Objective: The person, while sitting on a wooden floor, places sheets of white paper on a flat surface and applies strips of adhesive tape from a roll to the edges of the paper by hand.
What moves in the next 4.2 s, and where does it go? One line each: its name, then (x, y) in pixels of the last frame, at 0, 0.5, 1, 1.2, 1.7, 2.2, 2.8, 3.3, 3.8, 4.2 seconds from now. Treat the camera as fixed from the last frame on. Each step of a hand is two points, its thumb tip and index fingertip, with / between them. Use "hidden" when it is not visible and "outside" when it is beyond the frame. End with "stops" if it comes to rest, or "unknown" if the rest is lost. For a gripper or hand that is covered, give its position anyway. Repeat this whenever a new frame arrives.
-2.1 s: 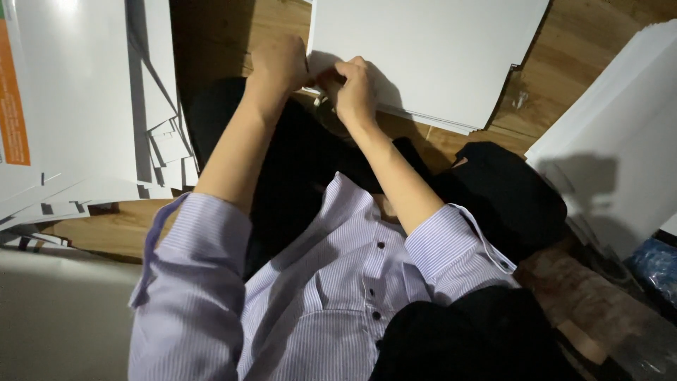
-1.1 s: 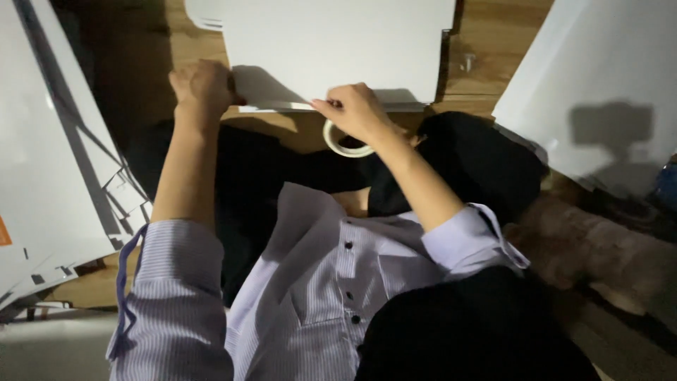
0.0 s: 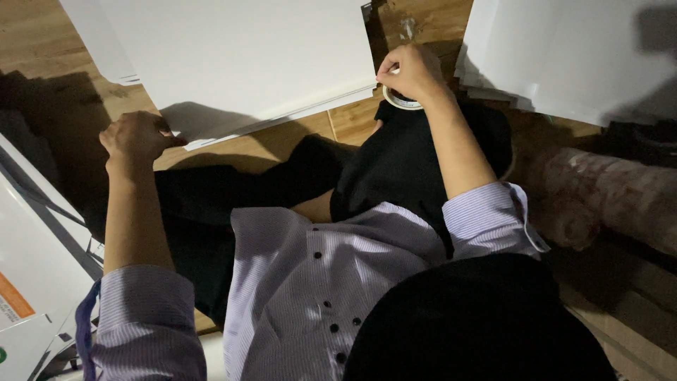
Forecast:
roll of white adhesive tape: (405, 91) (403, 93) (402, 93) (400, 94) (397, 95) (394, 94) (398, 94) (426, 87) (441, 98) (416, 105)
left hand: (187, 143)/(169, 134) (187, 144)/(170, 132) (186, 143)/(171, 132) (186, 143)/(169, 132) (182, 140)/(166, 135) (360, 138)/(346, 88) (306, 127)/(269, 92) (379, 119)/(377, 76) (310, 112)/(293, 76) (204, 122)/(166, 126)
right hand: (379, 75)/(380, 77) (380, 76)/(378, 79) (377, 76)/(377, 78) (377, 76)/(376, 78) (377, 74)/(376, 78) (376, 75)/(376, 76) (375, 73)/(376, 74) (376, 76)/(380, 74) (373, 61)/(411, 31) (337, 107)/(372, 60)

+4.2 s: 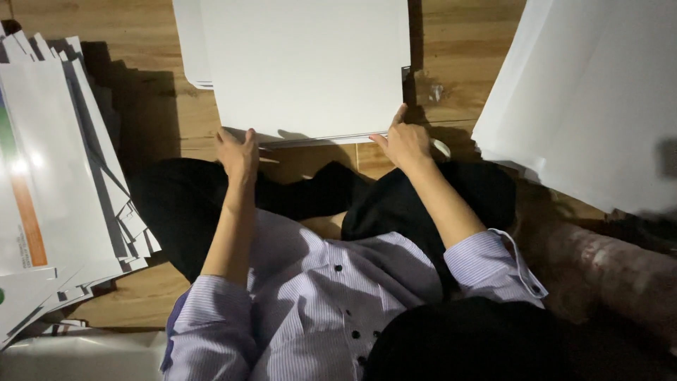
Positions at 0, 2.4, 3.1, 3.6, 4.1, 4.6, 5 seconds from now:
roll of white adhesive tape: (438, 148) (266, 155) (252, 160) (248, 153) (317, 148) (395, 141) (435, 136)
right hand: (370, 137)/(407, 106) (242, 139)/(243, 136) (231, 137)/(228, 140) (233, 136)/(234, 139) (258, 136)/(238, 110) (372, 130)/(378, 129) (414, 123)/(416, 122)

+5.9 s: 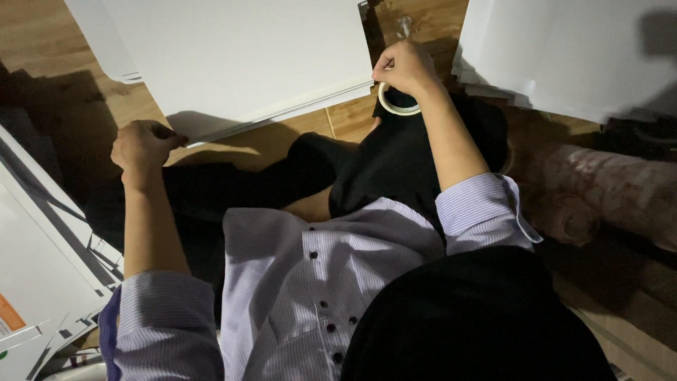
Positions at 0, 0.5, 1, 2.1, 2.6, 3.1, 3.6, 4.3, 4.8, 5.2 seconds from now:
roll of white adhesive tape: (400, 95) (399, 95) (394, 100) (394, 98) (424, 80) (419, 101) (398, 99) (347, 197) (329, 125) (336, 122)
white die-cut sheet with printed side: (241, 55) (241, 55) (241, 55) (241, 55) (241, 55) (241, 55) (231, 23) (205, 50) outside outside
left hand: (188, 141)/(171, 139) (187, 142)/(170, 138) (330, 123)/(330, 81) (380, 120)/(372, 75) (381, 115)/(377, 76) (191, 121)/(149, 128) (145, 117)/(149, 128) (135, 145)/(188, 109) outside outside
right hand: (373, 76)/(376, 76) (373, 75)/(376, 77) (373, 74)/(373, 76) (374, 78)/(373, 74) (373, 65)/(372, 64) (339, 99)/(366, 52) (317, 102)/(338, 49) (309, 81)/(336, 103) (313, 64)/(321, 70) (323, 101)/(322, 103)

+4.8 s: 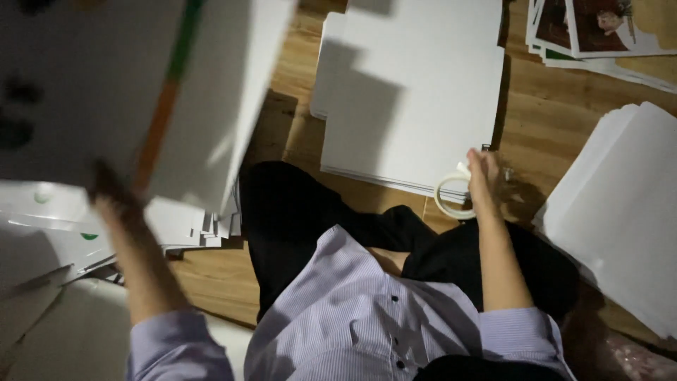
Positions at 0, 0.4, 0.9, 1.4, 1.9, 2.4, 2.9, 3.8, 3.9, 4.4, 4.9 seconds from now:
roll of white adhesive tape: (457, 195) (447, 201) (362, 182) (347, 182) (344, 178) (342, 174) (341, 176) (353, 184) stops
white die-cut sheet with printed side: (127, 95) (110, 134) (153, 115) stops
left hand: (125, 175)/(102, 161) (99, 208)/(66, 235) (294, 153)/(296, 149) (295, 161)/(292, 164) (291, 159)/(293, 162) (326, 159)/(325, 147) (321, 160)/(318, 156) (332, 191)/(308, 159) (346, 220)/(332, 183) (354, 238)/(355, 205) (353, 237)/(355, 204)
right hand: (473, 152)/(469, 160) (446, 182)/(444, 184) (344, 166)/(348, 166) (330, 162)/(333, 161) (328, 155)/(330, 157) (334, 154)/(332, 156) (332, 154)/(332, 156) (341, 163)/(342, 163) stops

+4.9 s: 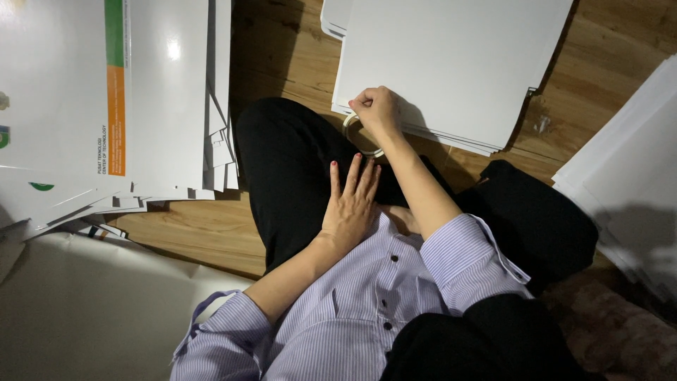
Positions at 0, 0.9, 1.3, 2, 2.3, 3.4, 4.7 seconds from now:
roll of white adhesive tape: (365, 134) (361, 130) (360, 126) (384, 143) (421, 145) (520, 167) (514, 166)
left hand: (374, 206)/(380, 169) (328, 95)/(319, 93) (335, 93)/(328, 94) (329, 96)/(328, 95) (340, 102)/(330, 96) (345, 108)/(326, 99) (341, 104)/(324, 100)
right hand: (350, 106)/(354, 105) (358, 105)/(356, 107) (356, 104)/(355, 101) (368, 114)/(381, 80) (400, 111)/(407, 115) (506, 145)/(507, 143) (512, 145)/(514, 153)

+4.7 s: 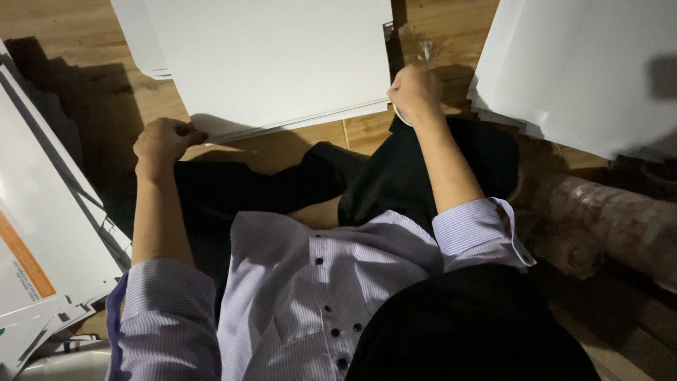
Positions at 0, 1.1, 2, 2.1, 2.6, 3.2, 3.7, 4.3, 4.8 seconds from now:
roll of white adhesive tape: (407, 111) (404, 110) (426, 115) (427, 114) (447, 107) (420, 125) (418, 123) (372, 154) (314, 141)
white die-cut sheet with printed side: (273, 57) (273, 57) (273, 57) (273, 57) (273, 57) (273, 57) outside outside (224, 14)
left hand: (208, 135)/(194, 138) (254, 136)/(194, 132) (373, 115)/(387, 87) (375, 121)/(389, 88) (365, 130)/(362, 96) (212, 114)/(192, 119) (193, 110)/(188, 119) (201, 102)/(202, 111) (175, 120)/(186, 109)
right hand: (395, 91)/(399, 99) (394, 89)/(393, 89) (390, 92)/(391, 93) (384, 86)/(386, 92) (398, 75)/(425, 80) (352, 121)/(366, 81) (354, 116)/(372, 75) (320, 130)/(311, 101) (256, 137)/(251, 121)

